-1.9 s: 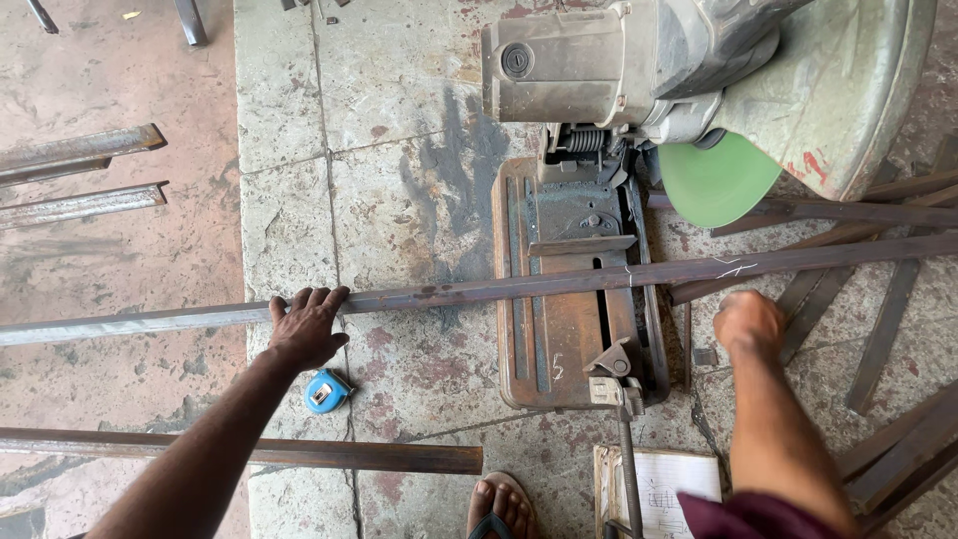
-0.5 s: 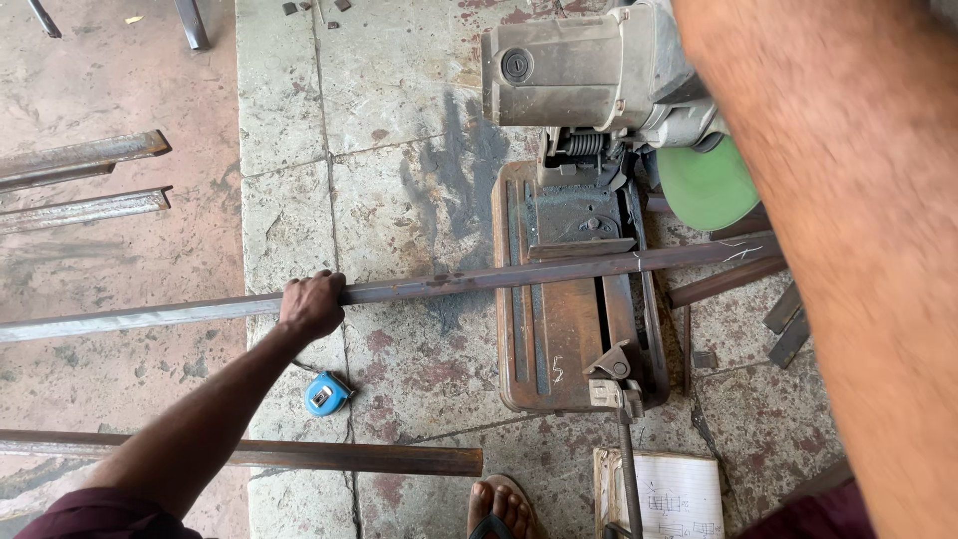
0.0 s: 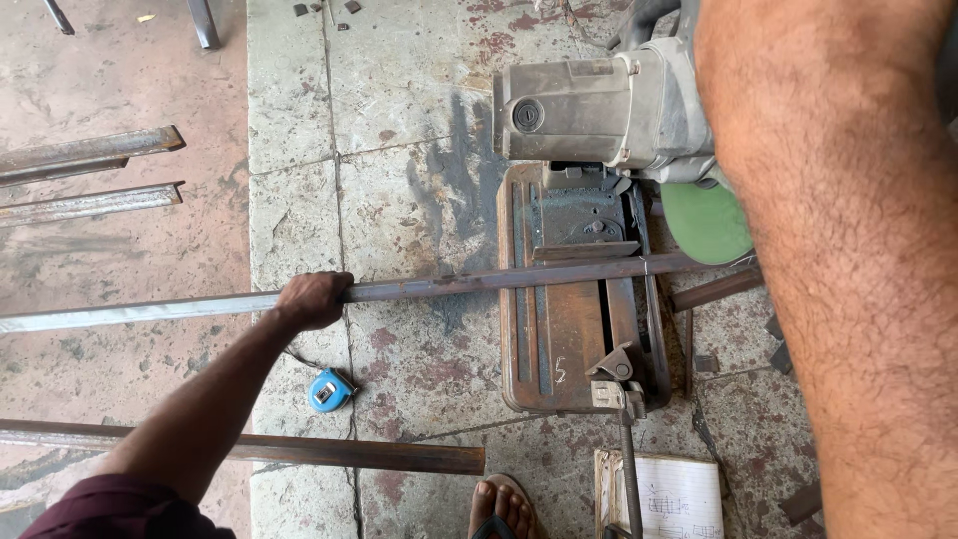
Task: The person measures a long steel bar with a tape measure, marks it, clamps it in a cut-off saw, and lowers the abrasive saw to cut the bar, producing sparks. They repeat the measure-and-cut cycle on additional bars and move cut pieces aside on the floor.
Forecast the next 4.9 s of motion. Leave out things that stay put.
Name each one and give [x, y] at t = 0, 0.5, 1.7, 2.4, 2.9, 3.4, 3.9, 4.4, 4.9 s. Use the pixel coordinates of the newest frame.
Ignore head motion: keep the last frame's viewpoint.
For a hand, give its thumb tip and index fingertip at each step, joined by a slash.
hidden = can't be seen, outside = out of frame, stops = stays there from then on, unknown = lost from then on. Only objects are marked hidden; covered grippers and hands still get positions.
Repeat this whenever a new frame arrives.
long steel angle bar: [434, 286] [417, 283] [404, 285] [405, 285] [403, 284] [405, 282] [400, 283] stops

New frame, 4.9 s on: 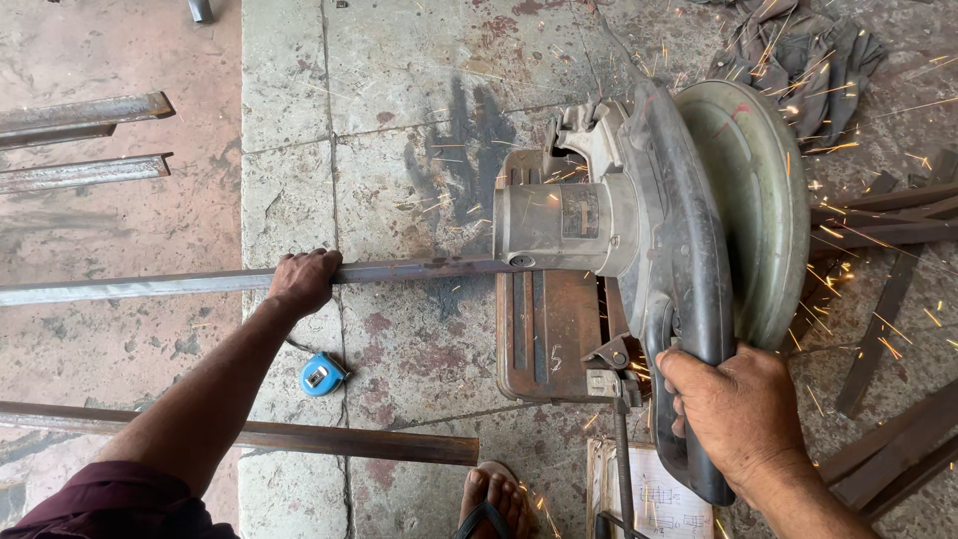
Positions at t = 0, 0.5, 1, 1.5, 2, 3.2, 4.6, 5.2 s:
abrasive cut-off saw: [662, 240] [659, 241] [658, 241] [657, 240] [653, 240] [648, 242] [644, 247] [637, 252]
right hand: [663, 360]/[674, 383] [663, 363]/[672, 388] [662, 361]/[671, 390] [659, 363]/[671, 392] [657, 363]/[669, 391] [652, 362]/[662, 392] [647, 370]/[653, 389] [640, 374]/[646, 394]

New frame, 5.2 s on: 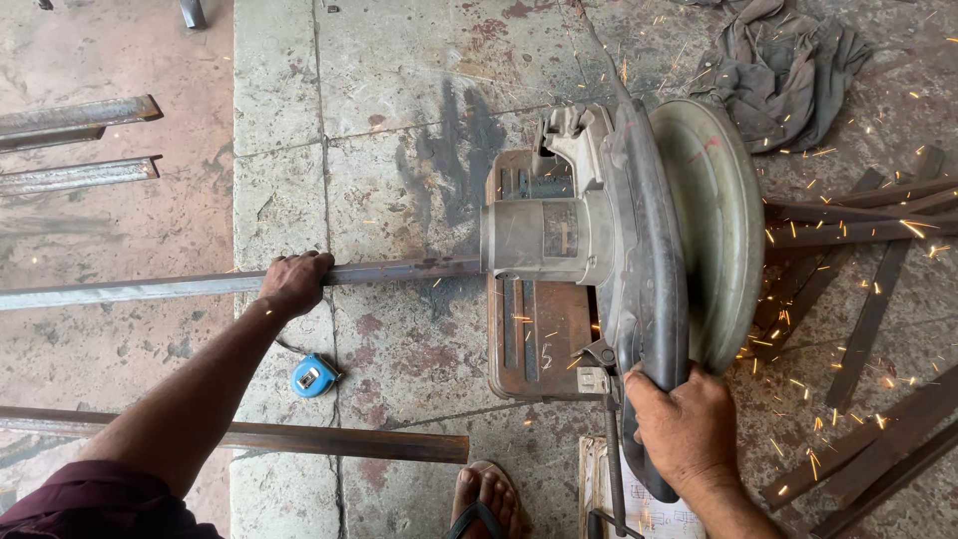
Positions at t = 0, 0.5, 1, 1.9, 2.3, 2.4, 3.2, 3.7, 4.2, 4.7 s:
long steel angle bar: [367, 273] [354, 275] [343, 276] [345, 277] [346, 280] [347, 284] [433, 358] [475, 369] [487, 298] [494, 290]
abrasive cut-off saw: [629, 252] [667, 151] [662, 84] stops
short chalk-marked steel angle piece: hidden hidden [763, 240] [809, 277] [884, 403] stops
left hand: [322, 274]/[325, 276] [319, 271]/[324, 277] [322, 272]/[325, 276] [324, 277]/[325, 281] [321, 279]/[323, 287] [314, 286]/[320, 291] [252, 372]/[269, 342] [146, 350]/[142, 348] [363, 305]/[369, 304] [371, 343]/[358, 325]
right hand: [631, 373]/[637, 393] [741, 69]/[732, 100] [918, 241]/[884, 239] [719, 283]/[742, 296] [719, 350]/[725, 357] [617, 346]/[625, 338] [514, 336]/[523, 347] [771, 381]/[761, 370] [668, 386]/[688, 372] [488, 478]/[484, 473]

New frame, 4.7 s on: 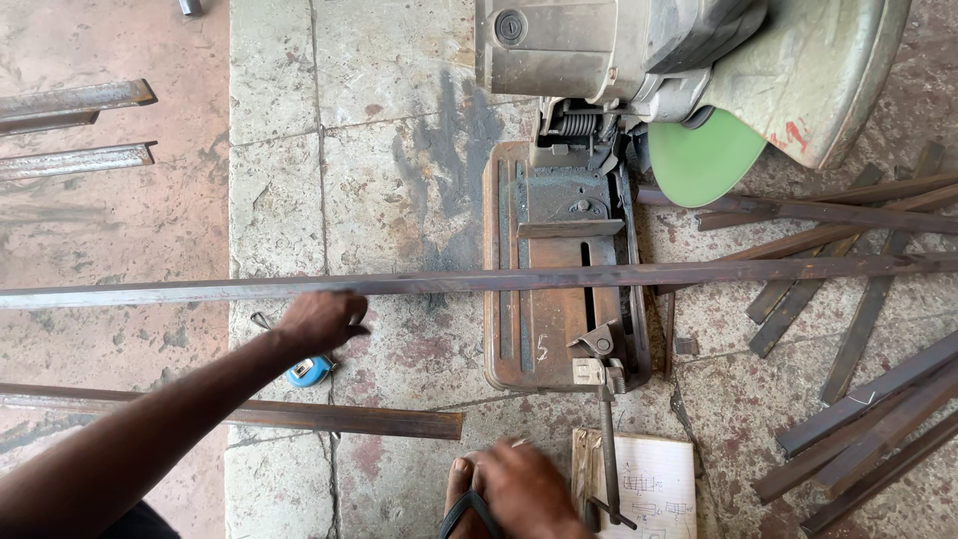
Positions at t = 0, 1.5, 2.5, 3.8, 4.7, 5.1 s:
blue tape measure: [308, 370] [426, 364] [363, 311] [343, 295] [384, 303] [374, 299]
left hand: [368, 337]/[355, 318] [436, 368]/[455, 364] [385, 322]/[381, 323] [362, 306]/[358, 307] [397, 312]/[393, 314] [385, 308]/[381, 309]
right hand: [484, 472]/[480, 467] [514, 418]/[498, 417] [792, 359]/[746, 366] [745, 280]/[721, 294] [717, 282]/[701, 295] [686, 296]/[679, 300]

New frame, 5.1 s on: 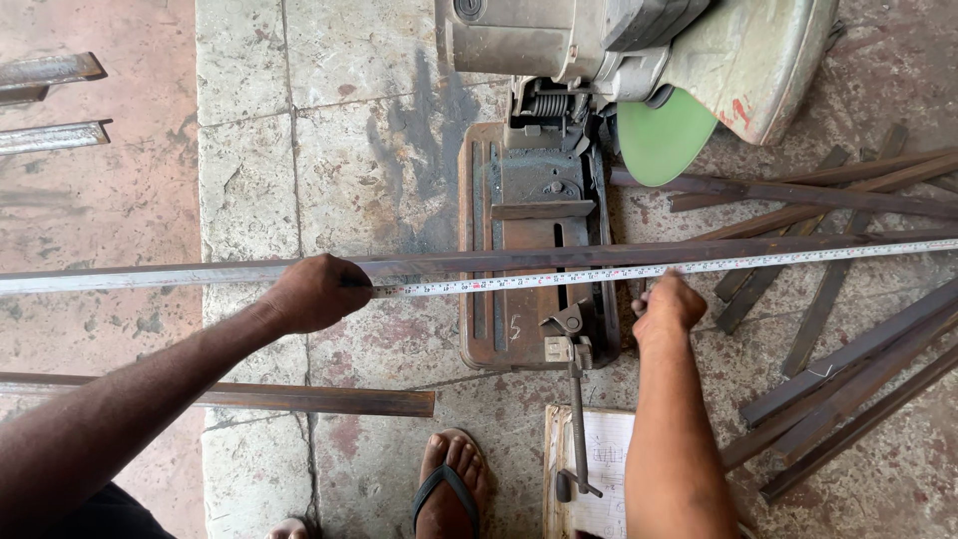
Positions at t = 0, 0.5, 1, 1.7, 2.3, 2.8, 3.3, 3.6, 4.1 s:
blue tape measure: [353, 283] [243, 261] [242, 260] [250, 259] [262, 265] [312, 313] [329, 327] [328, 345] [313, 348]
left hand: [365, 292]/[361, 293] [271, 270]/[266, 268] [275, 267]/[261, 264] [279, 266]/[259, 263] [288, 279]/[278, 277] [328, 328]/[322, 330] [345, 344]/[341, 317] [344, 362]/[345, 324] [288, 291]/[283, 261]
right hand: [663, 277]/[656, 281] [397, 278]/[390, 277] [352, 267]/[345, 262] [348, 267]/[352, 255] [353, 243]/[351, 243] [351, 250]/[349, 250] [499, 233]/[494, 239] [517, 253]/[516, 253] [525, 273]/[525, 278]

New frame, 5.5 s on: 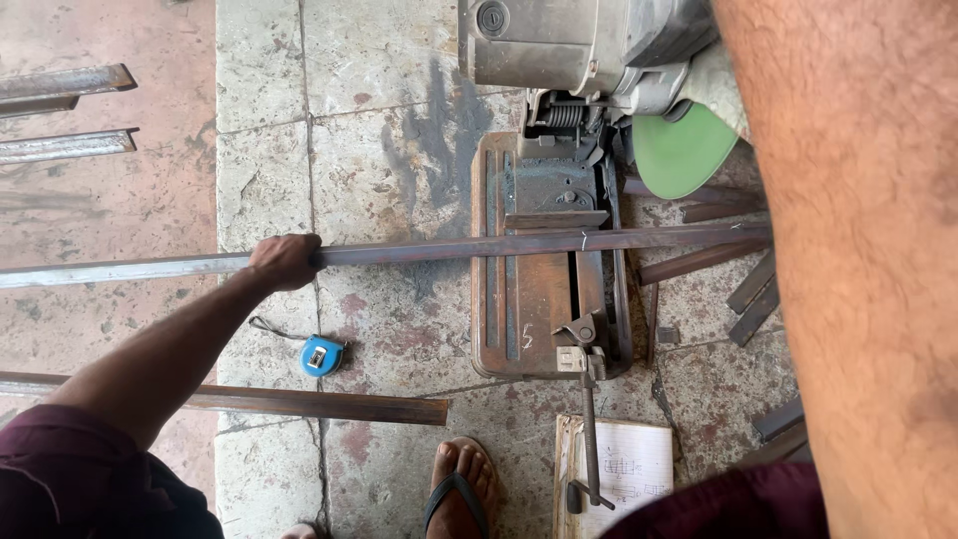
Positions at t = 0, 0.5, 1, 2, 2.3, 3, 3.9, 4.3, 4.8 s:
long steel angle bar: [449, 249] [446, 245] [427, 243] [423, 241] [423, 242] [423, 243] [418, 244] stops
abrasive cut-off saw: hidden hidden [622, 197] [618, 204] [618, 206] [618, 211] [614, 213] stops
left hand: [321, 258]/[315, 263] [332, 249]/[337, 255] [340, 248]/[346, 251] [341, 247]/[350, 249] [343, 246]/[350, 247] [338, 250]/[352, 246] [339, 248]/[348, 251] stops

